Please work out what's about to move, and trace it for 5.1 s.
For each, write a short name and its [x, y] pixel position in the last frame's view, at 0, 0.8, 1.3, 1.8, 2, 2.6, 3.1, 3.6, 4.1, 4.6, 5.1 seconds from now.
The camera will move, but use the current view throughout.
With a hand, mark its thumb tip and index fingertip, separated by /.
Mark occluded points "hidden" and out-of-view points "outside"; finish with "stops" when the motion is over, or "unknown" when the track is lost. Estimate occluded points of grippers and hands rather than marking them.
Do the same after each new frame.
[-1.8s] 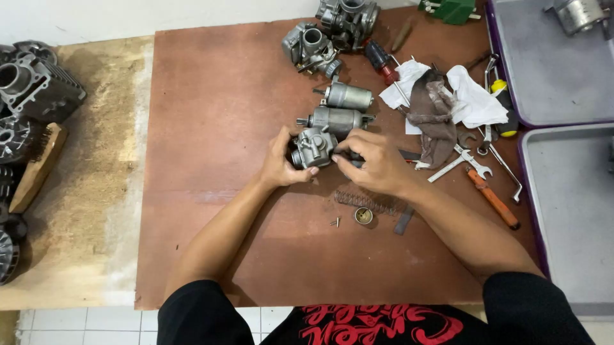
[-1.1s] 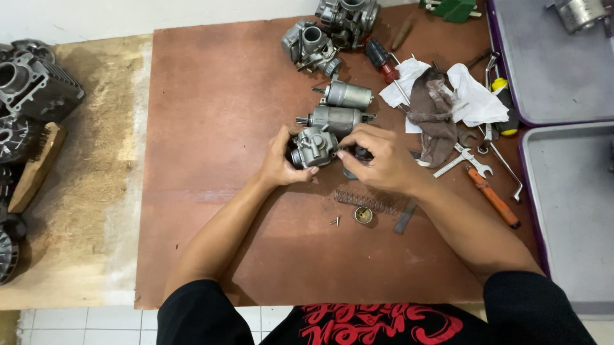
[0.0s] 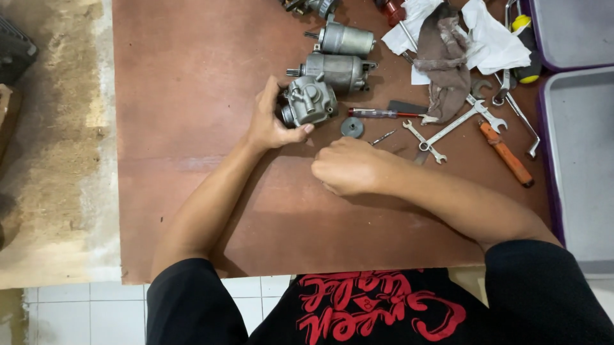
gray metal carburetor float bowl: [312, 99] [307, 101] [304, 101] [303, 102] [308, 107] [313, 102] [308, 109] [305, 107] [304, 108] [302, 108] [301, 102]
left hand: [316, 129]/[296, 85] [312, 132]/[295, 73] [289, 118]/[302, 80] [300, 135]/[303, 74] [296, 127]/[295, 67] [303, 129]/[299, 80] [289, 122]/[294, 90] [306, 125]/[288, 81] [307, 134]/[282, 91] [288, 138]/[277, 108] [312, 131]/[297, 71]
right hand: [327, 182]/[336, 177] [336, 117]/[299, 72] [320, 120]/[283, 70] [312, 126]/[306, 86] [313, 126]/[312, 88] [323, 122]/[313, 77] [338, 101]/[286, 97] [343, 96]/[285, 84] [332, 112]/[302, 90] [329, 93]/[288, 92] [333, 72]/[309, 47]

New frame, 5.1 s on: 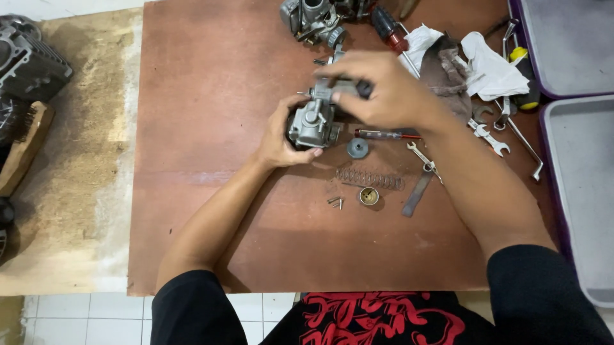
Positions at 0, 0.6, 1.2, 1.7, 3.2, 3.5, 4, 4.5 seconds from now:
metal carburetor body with orange floats: [317, 128] [316, 136] [306, 144] [309, 144] [313, 142] stops
gray metal carburetor float bowl: [311, 124] [310, 133] [304, 141] [309, 141] [311, 139] stops
left hand: [320, 150]/[308, 96] [325, 157]/[307, 115] [326, 161]/[307, 120] [324, 163]/[307, 122] [323, 162]/[305, 119] stops
right hand: [340, 97]/[320, 75] [349, 82]/[342, 82] [323, 103]/[307, 102] [333, 123]/[327, 123] [344, 133]/[346, 130] [356, 134]/[348, 136] [355, 134]/[343, 135] [356, 131]/[340, 118]

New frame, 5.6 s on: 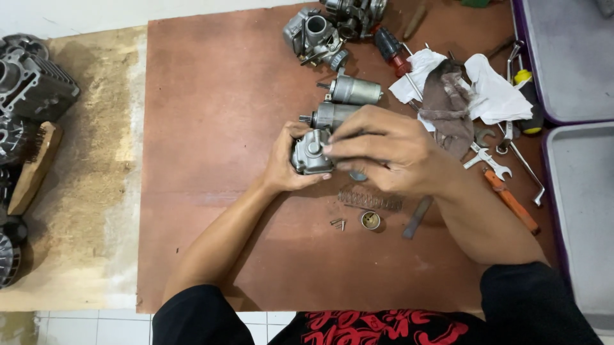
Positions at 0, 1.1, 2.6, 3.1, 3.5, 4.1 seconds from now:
metal carburetor body with orange floats: [313, 156] [319, 156] [371, 143] stops
gray metal carburetor float bowl: [313, 151] [319, 152] [373, 137] stops
left hand: [327, 175]/[309, 131] [335, 175]/[315, 133] [382, 162]/[370, 113] [380, 163]/[370, 113] [381, 158]/[367, 116] [379, 158]/[366, 114]
right hand: [346, 163]/[331, 155] [350, 159]/[336, 146] [429, 153]/[427, 123] [423, 161]/[420, 138] [423, 166]/[418, 143] [422, 163]/[418, 137]

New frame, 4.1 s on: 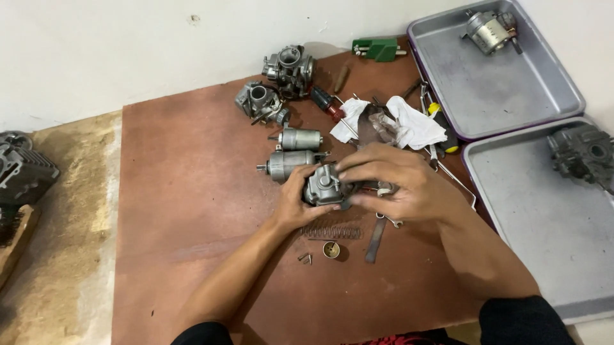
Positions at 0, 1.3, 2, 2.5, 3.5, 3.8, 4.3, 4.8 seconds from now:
right hand: [354, 198]/[343, 178] [357, 190]/[349, 172] [358, 186]/[344, 171] [356, 194]/[345, 179] [349, 193]/[357, 188] [348, 192]/[353, 191] [350, 194]/[351, 188] [350, 194]/[350, 186]

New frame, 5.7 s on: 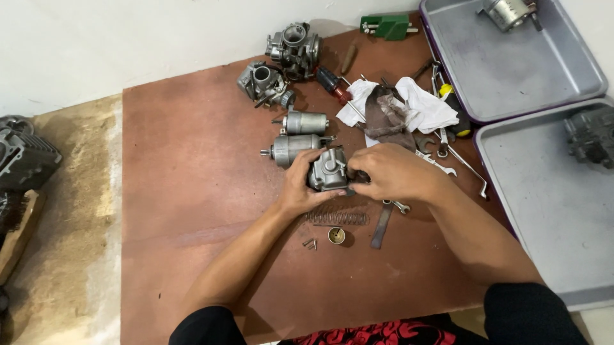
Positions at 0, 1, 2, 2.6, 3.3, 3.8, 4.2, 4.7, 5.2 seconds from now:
small metal screw: [347, 182] [347, 183] [347, 182] hidden hidden hidden [322, 266] stops
left hand: [344, 188]/[323, 152] [344, 190]/[324, 153] [344, 189]/[324, 152] [345, 193]/[326, 153] [357, 193]/[334, 151] [354, 191]/[334, 151] [353, 189]/[332, 145] [349, 188]/[328, 137] [347, 188]/[330, 148]
right hand: [356, 183]/[354, 173] [361, 185]/[354, 173] [357, 184]/[359, 179] [340, 239]/[334, 229] [315, 261]/[320, 260] [313, 258]/[314, 256] [350, 192]/[344, 144] [345, 193]/[340, 145] [341, 189]/[334, 149]

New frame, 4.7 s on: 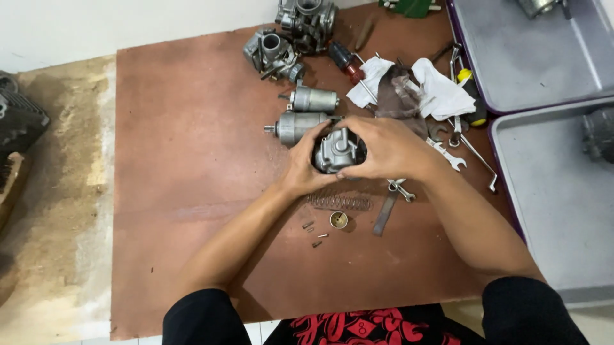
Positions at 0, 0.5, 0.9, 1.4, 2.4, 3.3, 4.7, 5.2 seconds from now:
metal carburetor body with orange floats: [337, 155] [333, 158] [333, 157] [332, 157] [333, 159] [338, 156] [244, 141] [224, 159]
gray metal carburetor float bowl: [340, 149] [336, 152] [336, 151] [336, 151] [337, 150] [382, 127] [355, 143] [298, 175]
left hand: [347, 172]/[329, 119] [345, 172]/[331, 130] [344, 171]/[332, 131] [343, 169]/[333, 133] [342, 170]/[329, 130] [344, 171]/[330, 129] [265, 155]/[225, 112] [244, 173]/[203, 135]
right hand: [343, 178]/[341, 129] [340, 173]/[336, 132] [340, 170]/[338, 132] [344, 168]/[344, 131] [341, 171]/[339, 131] [378, 127]/[388, 106] [349, 142]/[357, 127] [295, 188]/[299, 160]

